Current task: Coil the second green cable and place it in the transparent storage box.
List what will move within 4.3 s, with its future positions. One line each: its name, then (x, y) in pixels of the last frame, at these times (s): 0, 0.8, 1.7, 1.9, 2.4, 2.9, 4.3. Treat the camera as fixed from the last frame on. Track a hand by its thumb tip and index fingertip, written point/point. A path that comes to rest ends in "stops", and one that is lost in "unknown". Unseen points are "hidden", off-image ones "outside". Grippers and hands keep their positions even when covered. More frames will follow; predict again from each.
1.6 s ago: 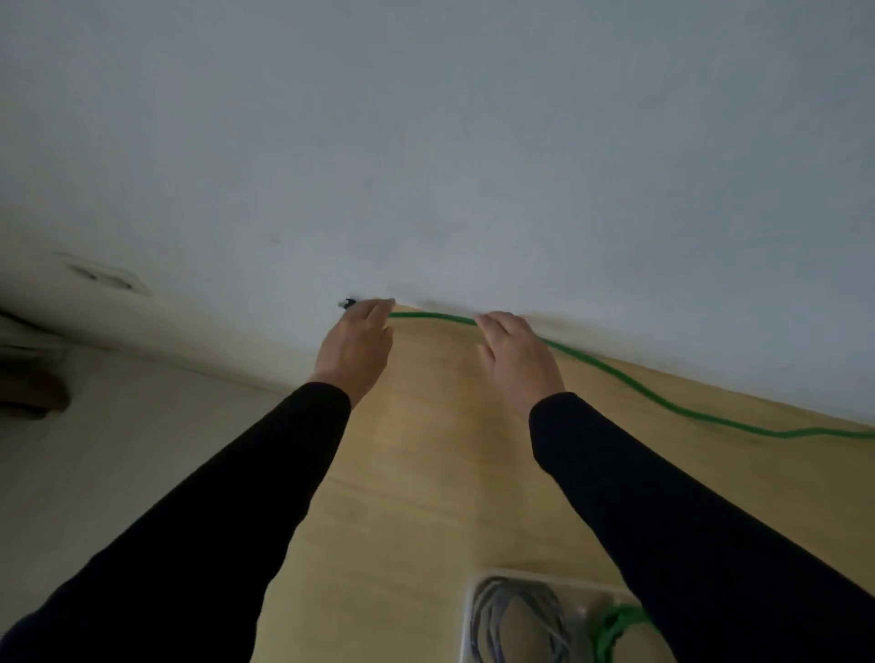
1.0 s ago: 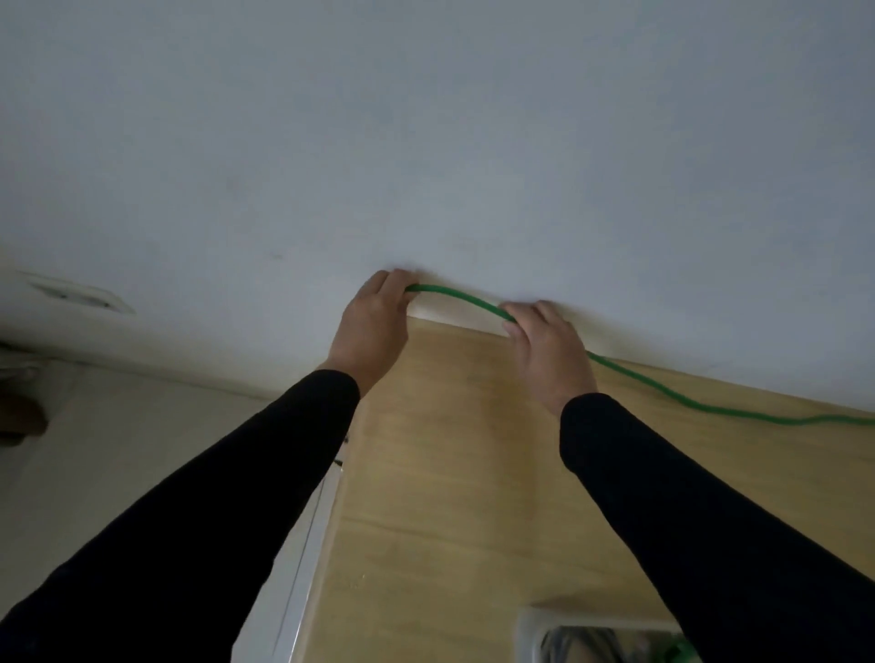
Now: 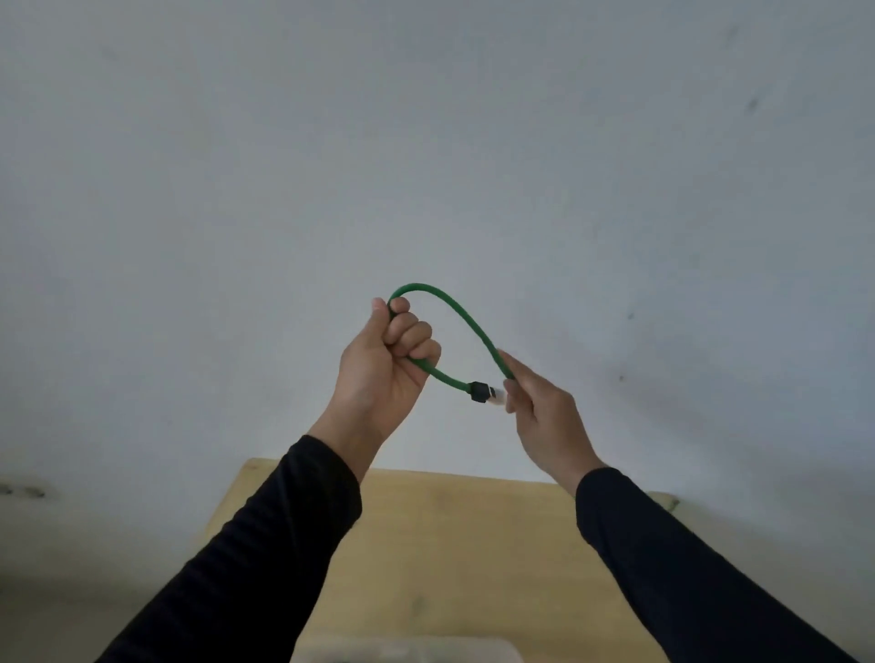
green network cable: (462, 314) (555, 344) (420, 317) (453, 331) (462, 309) (368, 247) (453, 354)
left hand: (381, 298)/(400, 312) (502, 340)/(529, 379) (348, 205)/(373, 182) (422, 270)/(448, 258) (403, 254)/(463, 285) (292, 199)/(334, 182) (421, 315)/(455, 320)
right hand: (511, 382)/(493, 352) (509, 363)/(522, 359) (448, 362)/(440, 359) (454, 334)/(471, 345) (511, 254)/(493, 271) (425, 379)/(404, 362) (447, 322)/(442, 289)

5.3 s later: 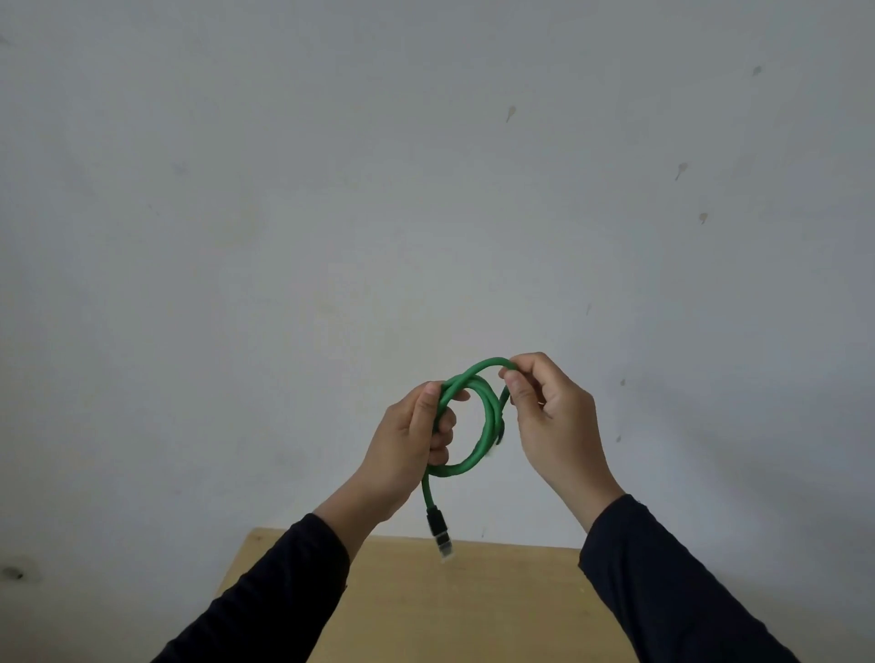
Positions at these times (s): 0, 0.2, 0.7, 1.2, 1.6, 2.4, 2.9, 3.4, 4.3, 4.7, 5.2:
green network cable: (469, 421) (469, 421) (455, 431) (456, 411) (449, 399) (451, 419) (447, 453) (459, 657) outside outside outside
left hand: (434, 380)/(471, 401) (437, 378)/(474, 399) (419, 389)/(454, 409) (422, 378)/(456, 397) (421, 380)/(453, 399) (413, 378)/(451, 386) (416, 415)/(439, 401) (436, 626)/(443, 595) outside outside outside
right hand: (511, 369)/(501, 378) (507, 371)/(497, 383) (485, 404)/(479, 430) (455, 453)/(436, 430) (425, 457)/(427, 456) (457, 436)/(451, 398) (463, 427)/(458, 387) (475, 626)/(470, 577) outside outside outside

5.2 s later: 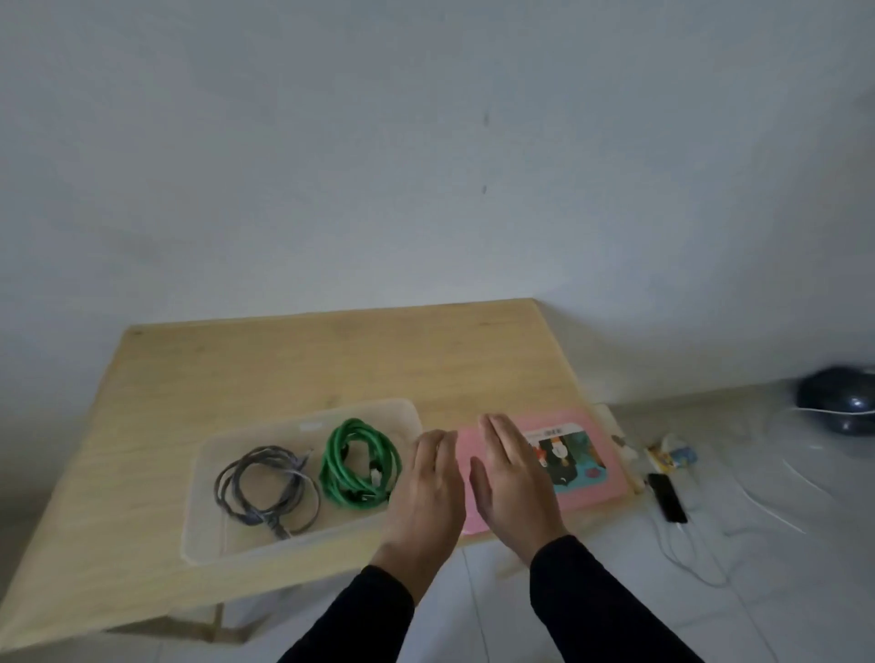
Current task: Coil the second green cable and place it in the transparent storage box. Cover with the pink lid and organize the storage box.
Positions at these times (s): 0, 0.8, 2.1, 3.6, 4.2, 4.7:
pink lid with sticker: (550, 465) (533, 466) (308, 478) (308, 453) (325, 324) (325, 307)
transparent storage box: (304, 481) (304, 481) (304, 481) (314, 517) (334, 370) (330, 352)
left hand: (449, 471)/(452, 443) (480, 483)/(461, 457) (213, 505)/(204, 480) (194, 485)/(190, 449) (242, 340)/(235, 324) (244, 315)/(238, 297)
right hand: (478, 448)/(483, 422) (586, 462)/(595, 436) (387, 460)/(407, 437) (402, 450)/(406, 417) (395, 326)/(398, 305) (388, 312)/(393, 291)

